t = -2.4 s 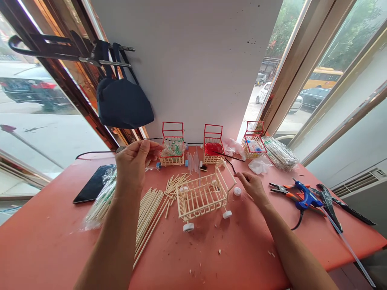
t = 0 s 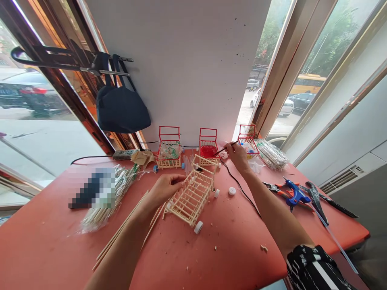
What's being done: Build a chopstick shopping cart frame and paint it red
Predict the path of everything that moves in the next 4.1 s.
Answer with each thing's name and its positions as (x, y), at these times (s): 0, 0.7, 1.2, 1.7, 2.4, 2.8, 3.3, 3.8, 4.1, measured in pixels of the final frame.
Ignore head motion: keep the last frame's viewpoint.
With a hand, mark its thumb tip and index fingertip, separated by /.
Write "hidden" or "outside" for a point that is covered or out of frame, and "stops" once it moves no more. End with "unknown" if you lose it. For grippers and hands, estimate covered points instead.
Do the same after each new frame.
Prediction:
wooden chopstick cart with white wheels: (192, 196) (194, 191) stops
thin dark paintbrush: (226, 148) (225, 144) (225, 146) (222, 146) (233, 143) (228, 151) (225, 153) (242, 155) (249, 155)
right hand: (226, 144)/(223, 148) (226, 141)/(222, 144) (228, 145)/(223, 146) (223, 145)/(219, 147) (238, 142)/(234, 143) (232, 148)/(228, 151) (229, 150)/(225, 153) (247, 152)/(242, 155) (254, 152)/(248, 154)

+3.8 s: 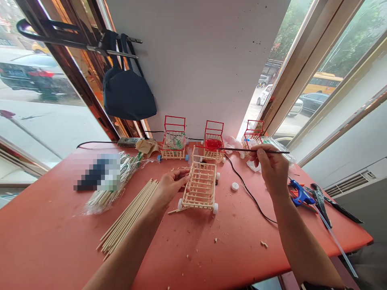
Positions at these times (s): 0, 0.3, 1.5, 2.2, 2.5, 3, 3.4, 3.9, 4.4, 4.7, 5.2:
thin dark paintbrush: (252, 151) (259, 151) (258, 158) (255, 168) (252, 168) (251, 171) (253, 166) (252, 162) (251, 161) (252, 159) (252, 163)
right hand: (257, 148)/(252, 150) (265, 148)/(258, 150) (263, 158)/(257, 157) (257, 170)/(252, 167) (256, 171)/(249, 168) (254, 175)/(248, 171) (255, 167)/(249, 165) (255, 161)/(248, 160) (253, 160)/(247, 160) (255, 158)/(249, 157) (254, 162)/(248, 161)

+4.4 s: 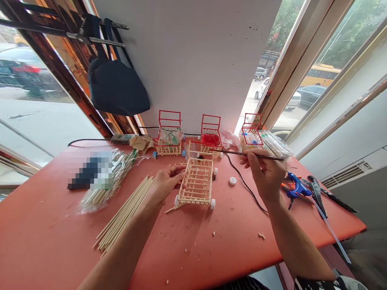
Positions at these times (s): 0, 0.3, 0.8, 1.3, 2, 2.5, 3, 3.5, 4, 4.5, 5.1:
thin dark paintbrush: (248, 155) (250, 152) (249, 156) (250, 153) (251, 155) (251, 157) (247, 158) (219, 157) (220, 157) (240, 162) (244, 163)
right hand: (250, 153)/(244, 154) (252, 151)/(246, 150) (252, 155)/(246, 154) (252, 152)/(247, 152) (254, 154)/(247, 155) (253, 156)/(246, 157) (248, 157)/(242, 158) (221, 158)/(216, 159) (224, 157)/(220, 158) (240, 161)/(236, 161) (246, 163)/(241, 162)

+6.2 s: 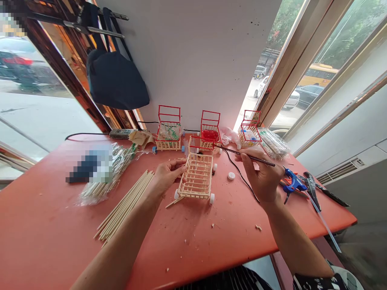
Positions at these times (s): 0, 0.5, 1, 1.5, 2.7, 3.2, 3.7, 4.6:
thin dark paintbrush: (243, 155) (244, 161) (241, 163) (244, 164) (246, 160) (239, 162) (242, 163) (233, 150)
right hand: (243, 156)/(239, 154) (245, 161)/(240, 162) (242, 163)/(237, 163) (245, 164)/(240, 163) (248, 160)/(242, 160) (242, 163)/(238, 164) (243, 163)/(239, 163) (236, 149)/(229, 151)

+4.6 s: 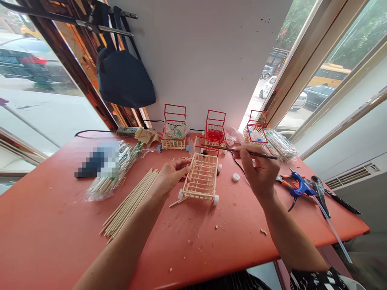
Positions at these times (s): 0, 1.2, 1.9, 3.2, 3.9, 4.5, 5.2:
thin dark paintbrush: (241, 151) (229, 141) (226, 149) (227, 146) (220, 153) (218, 157) (223, 154)
right hand: (244, 150)/(237, 152) (227, 139)/(221, 142) (226, 149)/(220, 149) (225, 146)/(219, 150) (220, 155)/(215, 156) (217, 158)/(212, 158) (224, 155)/(218, 156)

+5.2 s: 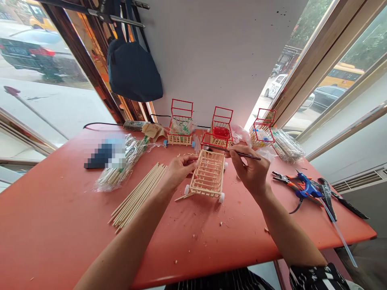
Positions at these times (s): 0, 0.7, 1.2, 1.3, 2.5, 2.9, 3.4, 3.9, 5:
thin dark paintbrush: (233, 151) (240, 150) (261, 152) (259, 153) (247, 153) (240, 154) (241, 153) (257, 133) (238, 131)
right hand: (234, 152)/(228, 153) (239, 148)/(232, 152) (267, 150)/(259, 152) (267, 151)/(258, 153) (252, 152)/(246, 155) (244, 154)/(236, 157) (246, 153)/(239, 155) (262, 130)/(257, 133) (239, 131)/(235, 132)

